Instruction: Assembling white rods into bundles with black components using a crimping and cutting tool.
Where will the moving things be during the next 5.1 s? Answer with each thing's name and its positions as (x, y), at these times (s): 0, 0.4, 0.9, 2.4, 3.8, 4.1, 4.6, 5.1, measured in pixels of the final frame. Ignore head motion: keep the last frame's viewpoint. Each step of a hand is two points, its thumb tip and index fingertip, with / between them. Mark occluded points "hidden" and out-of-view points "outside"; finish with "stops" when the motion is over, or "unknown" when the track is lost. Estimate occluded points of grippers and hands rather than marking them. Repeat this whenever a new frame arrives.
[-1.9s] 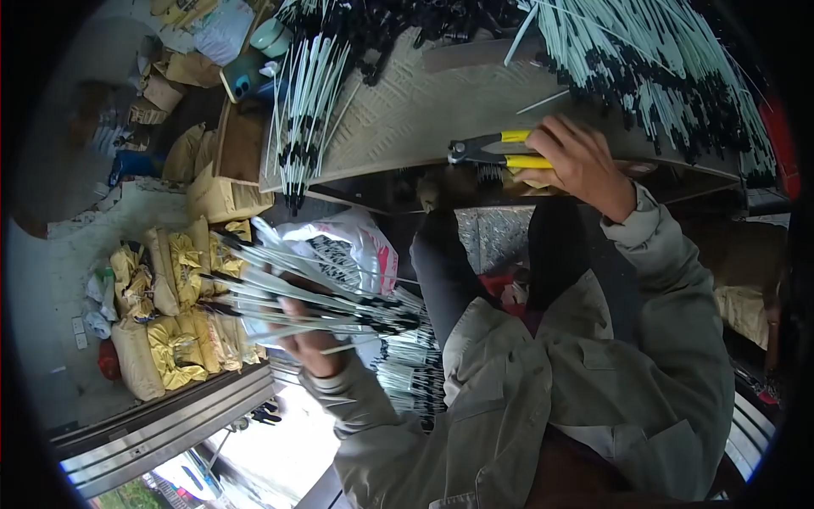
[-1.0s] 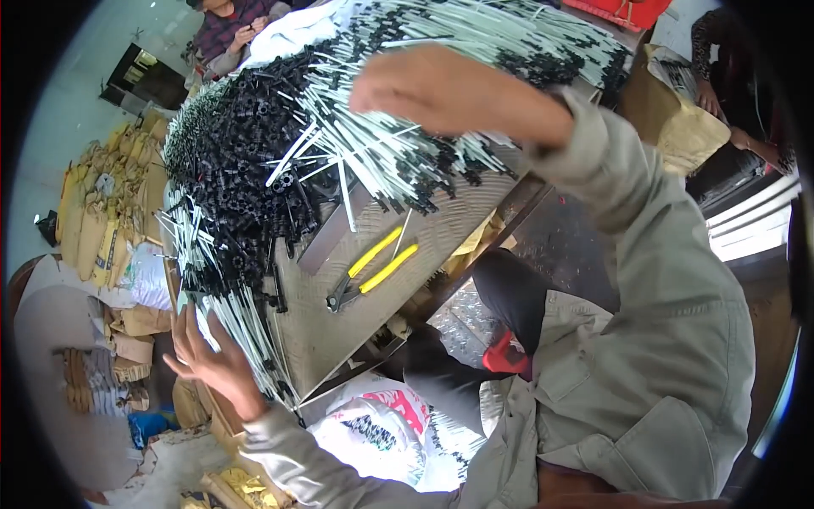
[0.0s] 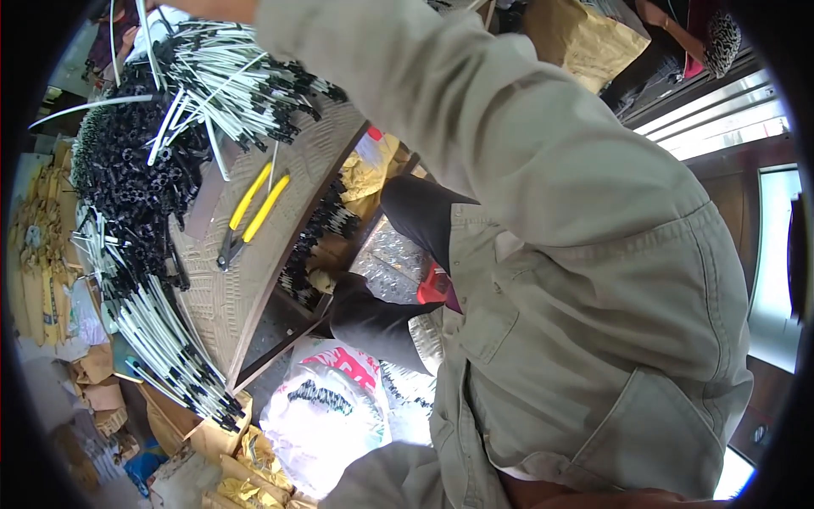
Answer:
bunch of black-tipped white rods: (142, 45) (252, 290) (269, 352) (261, 321) (265, 363) (275, 362) (327, 271) (287, 292)
left hand: (241, 498)/(193, 482) (227, 292)/(236, 279) (230, 362)/(230, 363) (223, 331)/(214, 322) (225, 392)/(216, 372) (236, 390)/(226, 358) (300, 257)/(314, 233) (233, 288)/(234, 267)

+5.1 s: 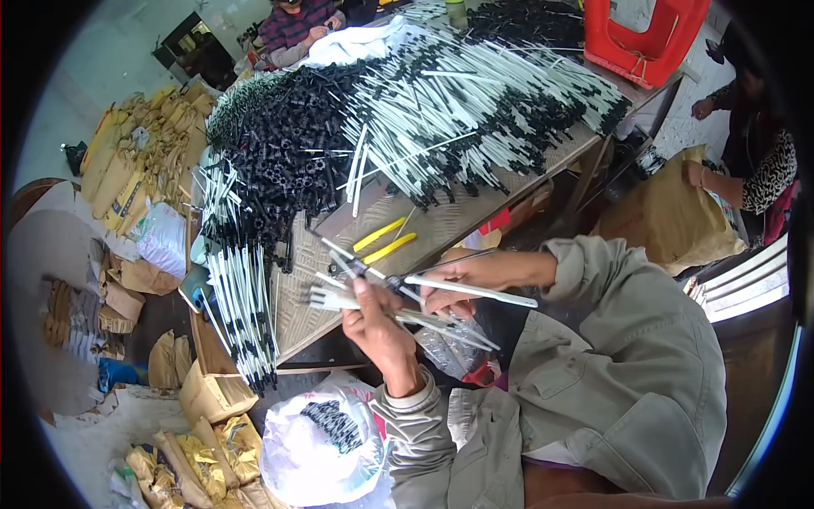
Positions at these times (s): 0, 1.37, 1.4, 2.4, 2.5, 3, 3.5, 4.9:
bunch of black-tipped white rods: (394, 305) (395, 302) (390, 307) (436, 304) (425, 300) (389, 285) (390, 312) (392, 311)
left hand: (356, 283)/(361, 271) (364, 277)/(376, 272) (357, 281)/(372, 275) (423, 280)/(433, 262) (405, 275)/(413, 259) (386, 267)/(377, 244) (344, 289)/(356, 285) (380, 296)/(378, 284)
right hand: (433, 308)/(431, 312) (417, 199)/(410, 194) (413, 163)/(406, 164) (495, 24)/(482, 44) (499, 120)/(499, 142) (412, 248)/(422, 247) (404, 76)/(416, 75) (431, 290)/(425, 280)

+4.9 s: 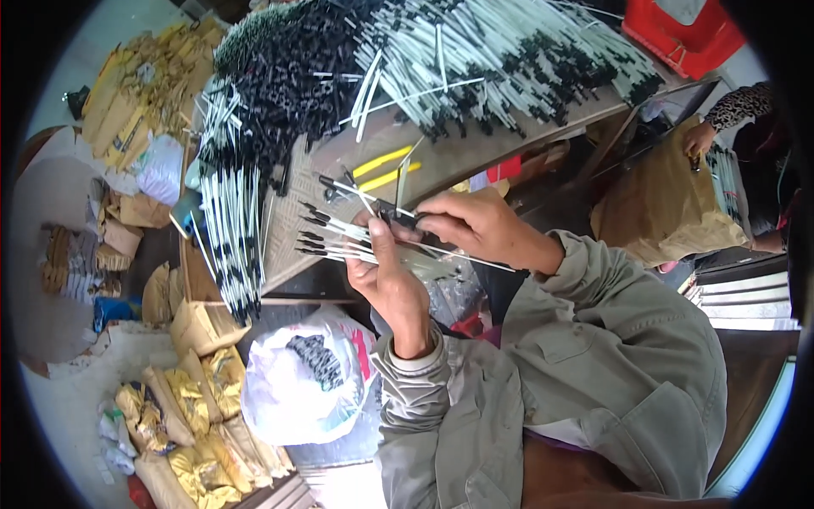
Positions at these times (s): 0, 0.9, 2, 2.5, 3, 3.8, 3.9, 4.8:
bunch of black-tipped white rods: (385, 242) (405, 246) (362, 321) (365, 353) (359, 265) (340, 228) stops
left hand: (374, 224)/(374, 211) (442, 261)/(439, 247) (356, 332)/(357, 291) (371, 355)/(386, 300) (376, 287)/(393, 267) (364, 242)/(364, 225) (361, 240)/(362, 223) (356, 235)/(355, 215)
right hand: (431, 223)/(425, 212) (426, 257)/(438, 242) (419, 297)/(378, 323) (441, 328)/(407, 338) (365, 167)/(354, 163) (374, 99)/(375, 99) (371, 96)/(374, 98) (365, 95)/(370, 97)

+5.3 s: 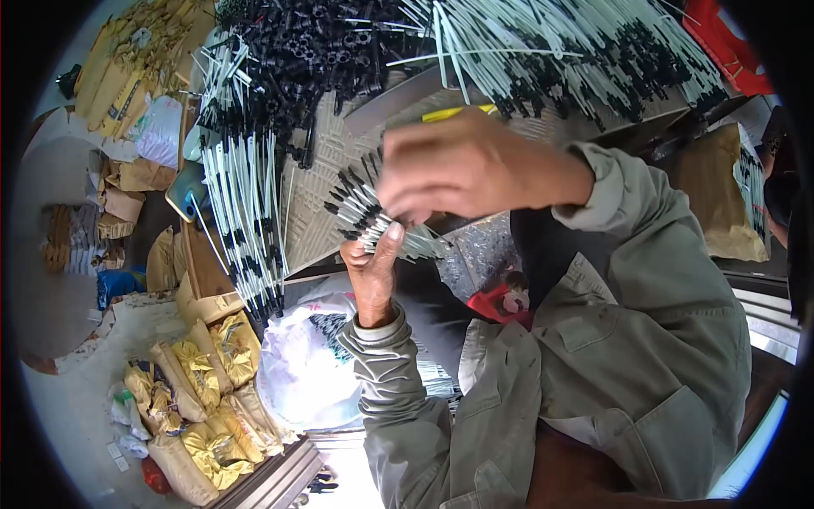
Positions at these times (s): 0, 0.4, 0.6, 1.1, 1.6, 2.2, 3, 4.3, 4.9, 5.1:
bunch of black-tipped white rods: (378, 223) (378, 224) (378, 225) (373, 231) (372, 232) (362, 234) (361, 233) (355, 237) (358, 230) (365, 223)
short thin metal wire: hidden (379, 215) (377, 218) (367, 227) (363, 234) (358, 236) (359, 233) (359, 241) (352, 244) (350, 242)
left hand: (396, 227)/(395, 211) (395, 237)/(383, 214) (391, 240)/(375, 214) (375, 245)/(363, 217) (369, 247)/(364, 217) (364, 247)/(359, 220) (354, 253)/(361, 215) (355, 252)/(363, 221) (360, 248)/(362, 222) (361, 264)/(377, 240)
right hand: (398, 198)/(399, 185) (417, 204)/(406, 198) (415, 207)/(402, 204) (409, 213)/(403, 205) (407, 215)/(400, 212) (412, 220)/(407, 211) (414, 220)/(426, 207) (402, 226)/(418, 211) (396, 237)/(390, 218) (392, 241)/(365, 223)

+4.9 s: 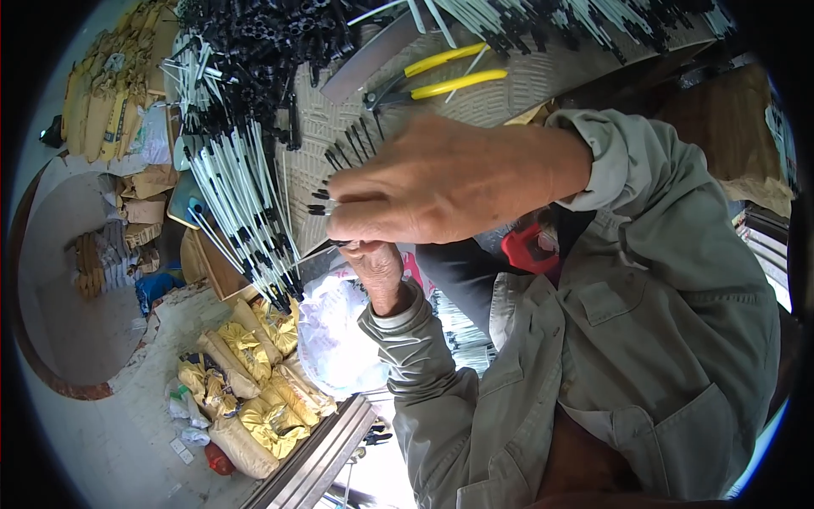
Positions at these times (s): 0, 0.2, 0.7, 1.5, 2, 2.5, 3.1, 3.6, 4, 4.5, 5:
bunch of black-tipped white rods: (354, 210) (359, 202) (356, 200) (380, 221) (379, 198) (378, 192) (375, 190) (372, 193) (375, 202) stops
short thin metal wire: (333, 246) (331, 243) (327, 242) (358, 213) (372, 200) (374, 201) (365, 194) (363, 201) (358, 211) (344, 222) (347, 222)
short thin metal wire: hidden hidden hidden hidden hidden hidden outside (332, 24) (337, 68) (350, 149) (345, 158)
left hand: (354, 234)/(360, 196) (358, 251)/(379, 213) (356, 250)/(379, 226) (409, 210)/(397, 190) (419, 206)/(417, 182) (409, 209)/(406, 188) (409, 204)/(406, 181) (406, 204)/(407, 184) (402, 206)/(400, 188) (397, 212)/(397, 190) (399, 213)/(401, 195)
right hand: (383, 226)/(370, 210) (378, 231)/(342, 219) (375, 219)/(339, 226) (331, 205)/(334, 194) (362, 59)/(352, 58) outside outside (315, 68)/(315, 70) (374, 151)/(362, 143) (386, 136)/(377, 133) (377, 139)/(379, 135)

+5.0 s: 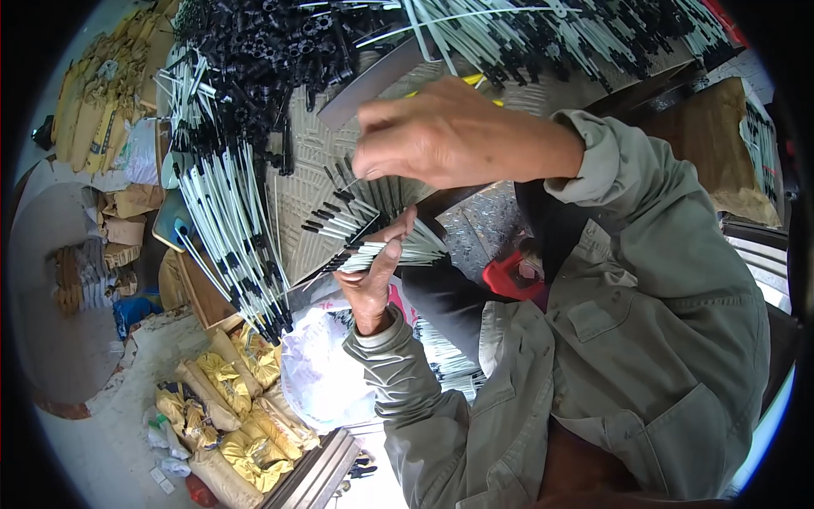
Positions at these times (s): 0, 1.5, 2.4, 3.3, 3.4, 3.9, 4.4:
short thin metal wire: (343, 252) (370, 240) (365, 238) (368, 263) (370, 260) (370, 263) (357, 262)
short thin metal wire: (348, 185) (354, 214) (342, 191) (327, 224) (328, 224) (326, 223) (316, 226)
left hand: (397, 243)/(397, 225) (408, 237)/(373, 199) (404, 236)/(395, 213) (407, 250)/(393, 230) stops
right hand: (381, 166)/(383, 163) (376, 206)/(380, 198) (364, 192)/(363, 182) (350, 218)/(347, 210) (349, 218)/(351, 206) (347, 210)/(360, 199) (339, 219)/(344, 209)

